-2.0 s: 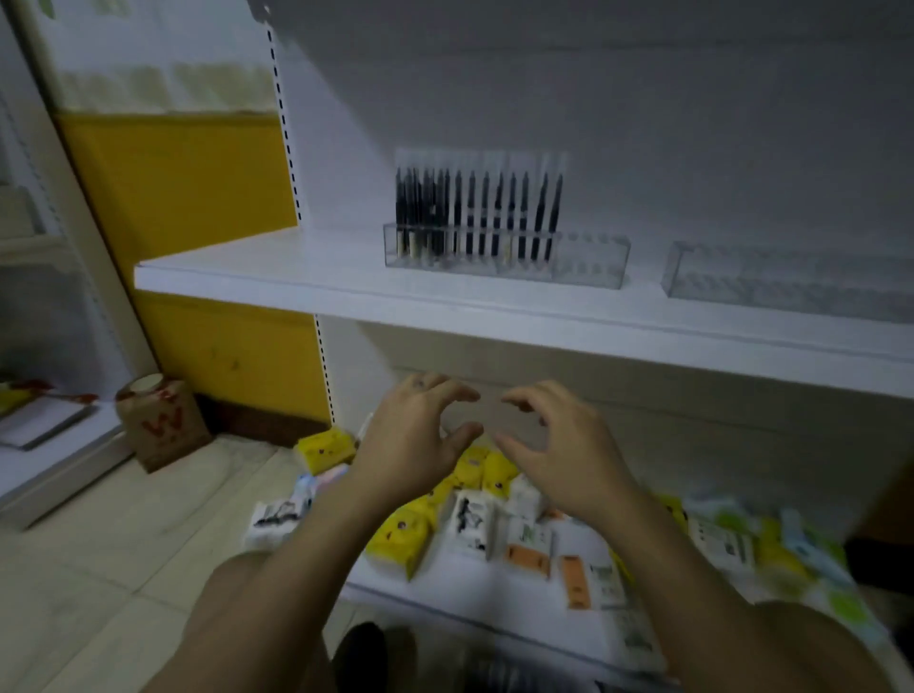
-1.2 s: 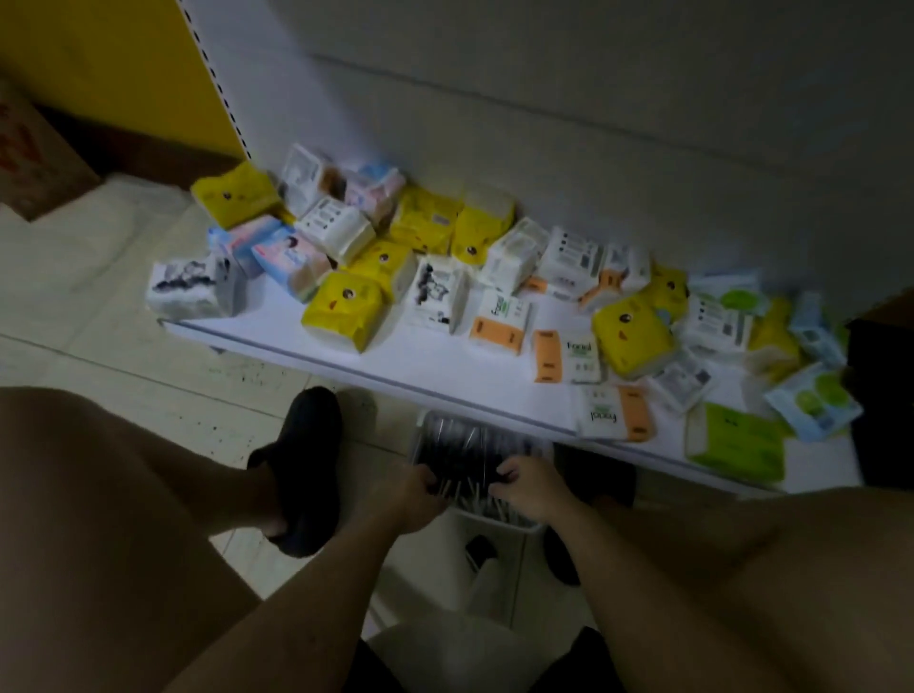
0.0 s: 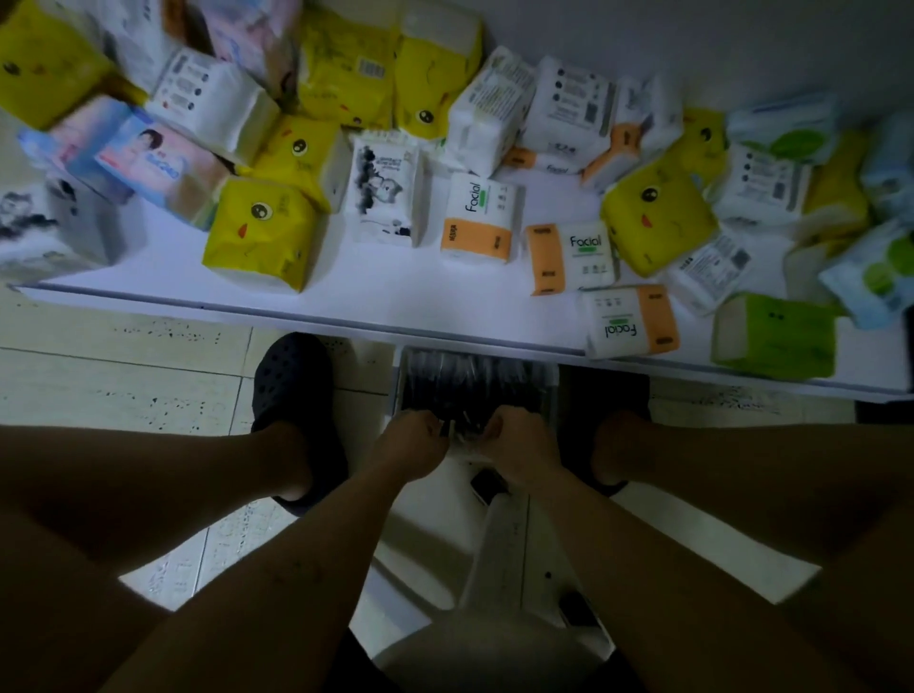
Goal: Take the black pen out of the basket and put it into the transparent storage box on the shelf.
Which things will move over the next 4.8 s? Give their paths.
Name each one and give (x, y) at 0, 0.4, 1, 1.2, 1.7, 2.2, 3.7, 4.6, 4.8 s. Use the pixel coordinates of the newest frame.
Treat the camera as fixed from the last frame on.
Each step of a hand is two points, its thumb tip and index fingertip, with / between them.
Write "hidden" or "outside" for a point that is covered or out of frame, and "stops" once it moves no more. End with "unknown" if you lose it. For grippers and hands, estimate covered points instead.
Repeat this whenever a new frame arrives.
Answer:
black pen with clear cap: hidden hidden hidden hidden (445, 364) (277, 120) hidden hidden hidden
black pen with clear cap: hidden hidden hidden hidden (499, 407) (410, 211) hidden hidden hidden
left hand: (440, 438)/(433, 450) (466, 452)/(460, 427) (452, 438)/(457, 432) (463, 448)/(458, 401) (444, 390)/(450, 402) (205, 182)/(295, 226) unknown
right hand: (486, 439)/(488, 444) (541, 408)/(529, 417) (525, 440)/(517, 456) (535, 453)/(533, 448) (537, 438)/(513, 461) (438, 336)/(387, 368) unknown

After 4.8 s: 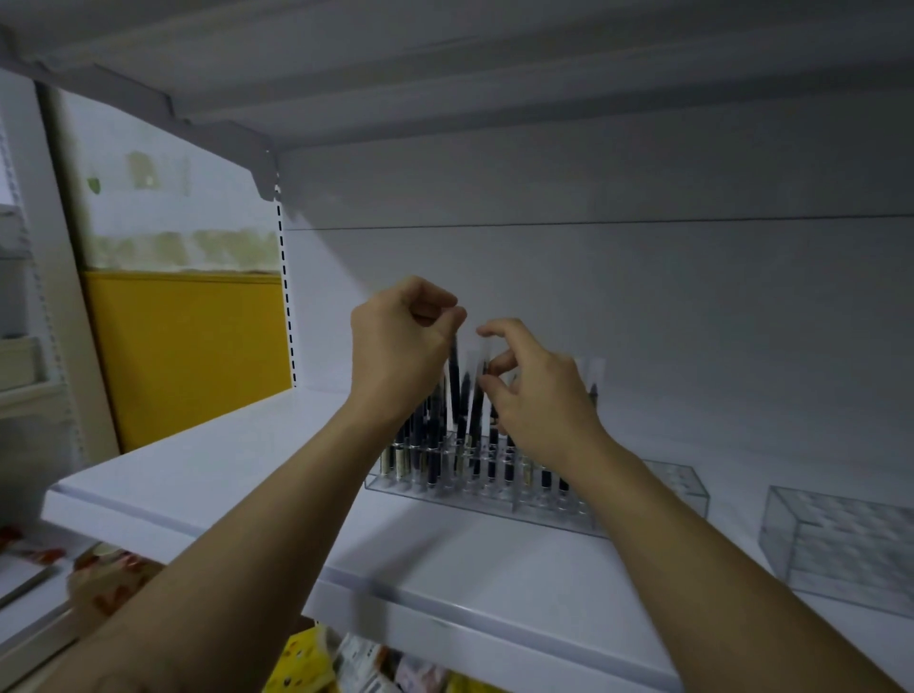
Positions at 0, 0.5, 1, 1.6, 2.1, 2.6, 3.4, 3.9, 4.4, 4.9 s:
black pen with clear cap: (454, 372) (451, 376) (458, 402) (451, 409) (457, 427) hidden hidden hidden hidden hidden
black pen with clear cap: (477, 400) (476, 403) (477, 404) (472, 408) (475, 423) hidden hidden hidden hidden hidden
left hand: (461, 302)/(455, 297) (460, 303)/(456, 299) (470, 331)/(463, 332) (453, 346)/(450, 345) (451, 383)/(453, 349) (459, 454)/(454, 397) outside outside outside outside
right hand: (484, 372)/(474, 324) (486, 377)/(473, 326) (494, 380)/(476, 324) (484, 371)/(468, 324) (480, 371)/(469, 340) (491, 462)/(492, 399) outside outside outside outside

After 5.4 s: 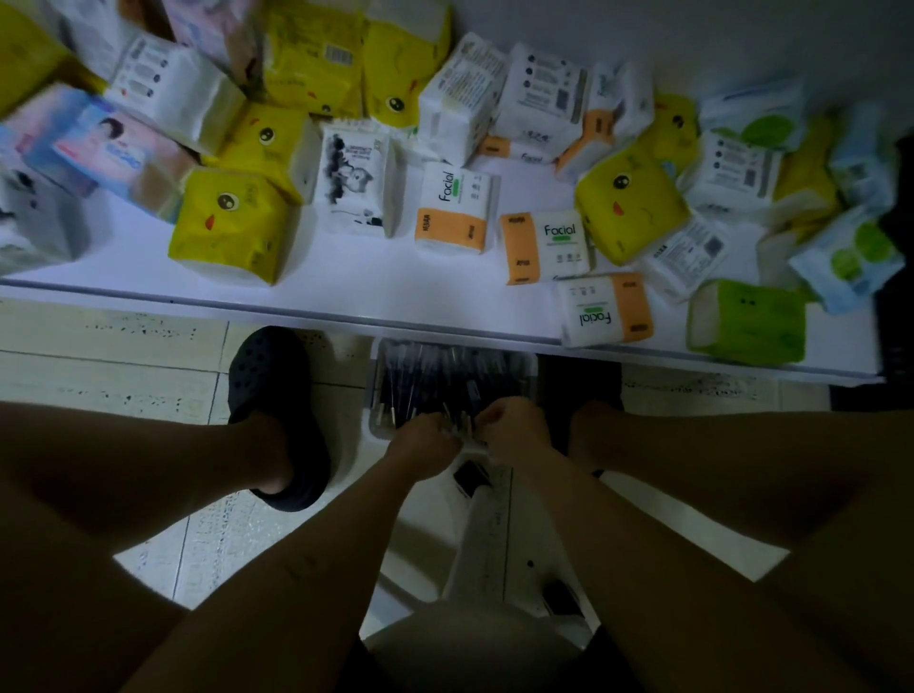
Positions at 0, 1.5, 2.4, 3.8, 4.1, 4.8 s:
left hand: (456, 439)/(452, 437) (454, 441)/(455, 406) unknown

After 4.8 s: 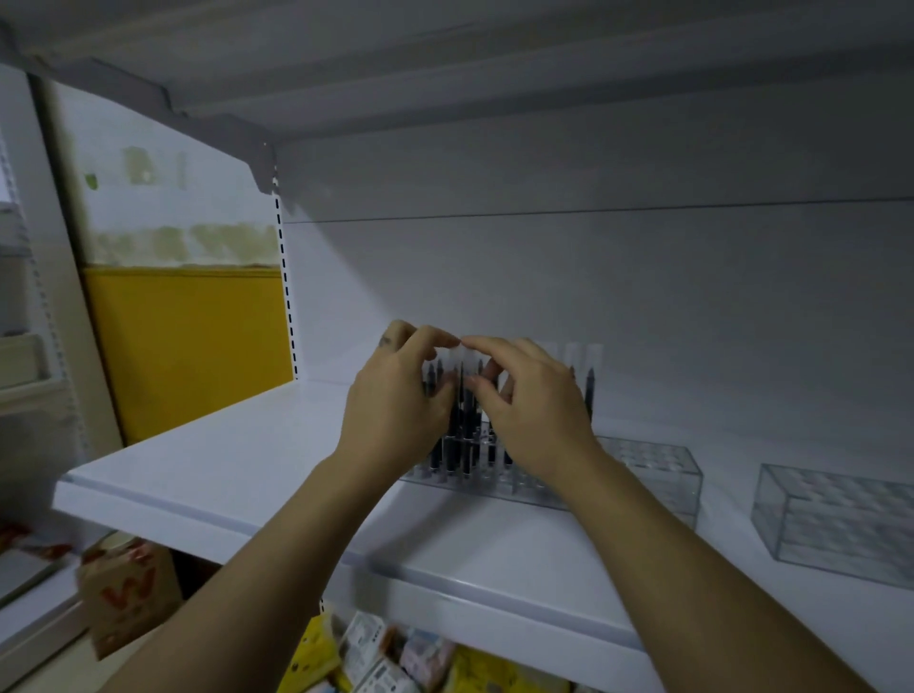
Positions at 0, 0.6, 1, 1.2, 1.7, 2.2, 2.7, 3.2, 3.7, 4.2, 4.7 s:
left hand: (455, 367)/(455, 339) (444, 403)/(446, 347) (472, 662)/(483, 613) outside outside outside outside outside outside outside outside
right hand: (471, 369)/(461, 330) (480, 392)/(484, 334) outside/(512, 647) outside outside outside outside outside outside outside outside

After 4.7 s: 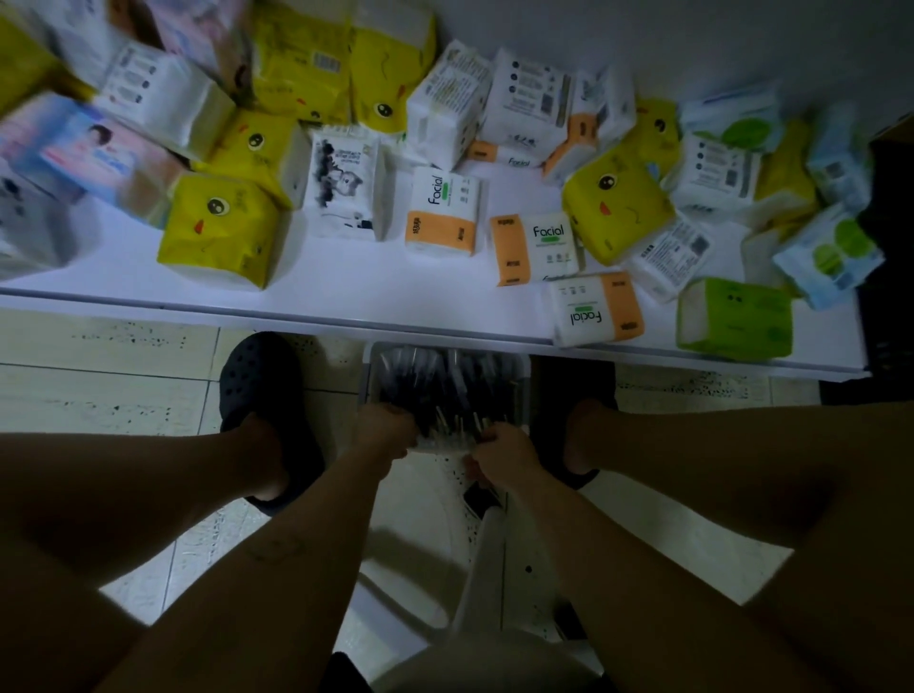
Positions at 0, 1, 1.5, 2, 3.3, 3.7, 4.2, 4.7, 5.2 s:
left hand: (412, 430)/(413, 431) (333, 333)/(367, 358) unknown
right hand: (474, 451)/(473, 445) (482, 334)/(442, 346) unknown

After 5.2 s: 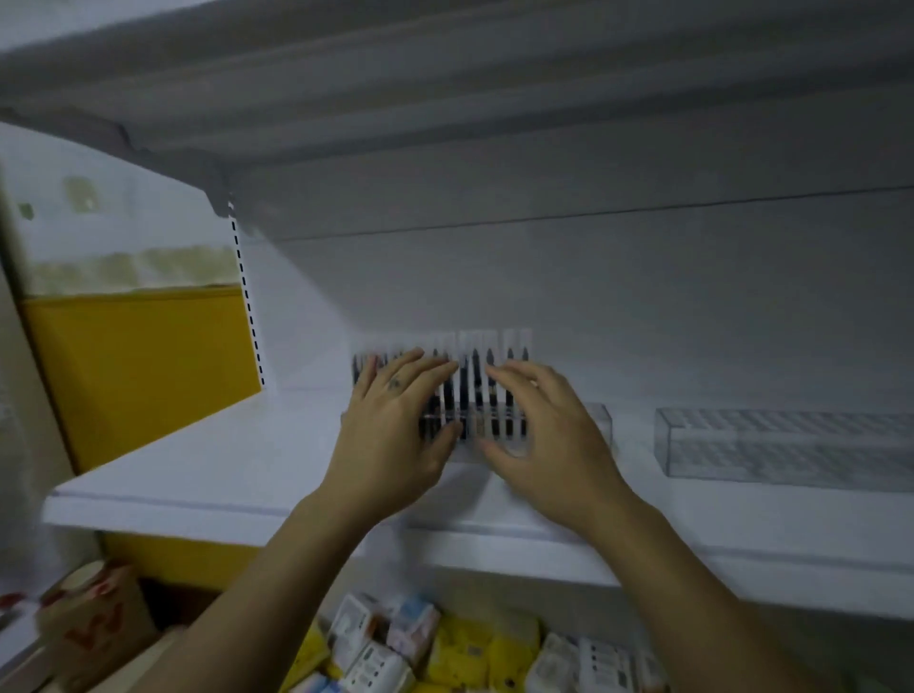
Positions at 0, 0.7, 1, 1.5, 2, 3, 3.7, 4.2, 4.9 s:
black pen with clear cap: hidden hidden hidden hidden hidden hidden outside outside (505, 579)
black pen with clear cap: hidden hidden hidden hidden hidden outside outside outside (540, 607)
left hand: (459, 421)/(456, 360) outside outside outside outside outside outside outside (506, 601)/(511, 591)
right hand: (476, 431)/(486, 357) outside outside outside outside outside outside outside (526, 639)/(537, 634)

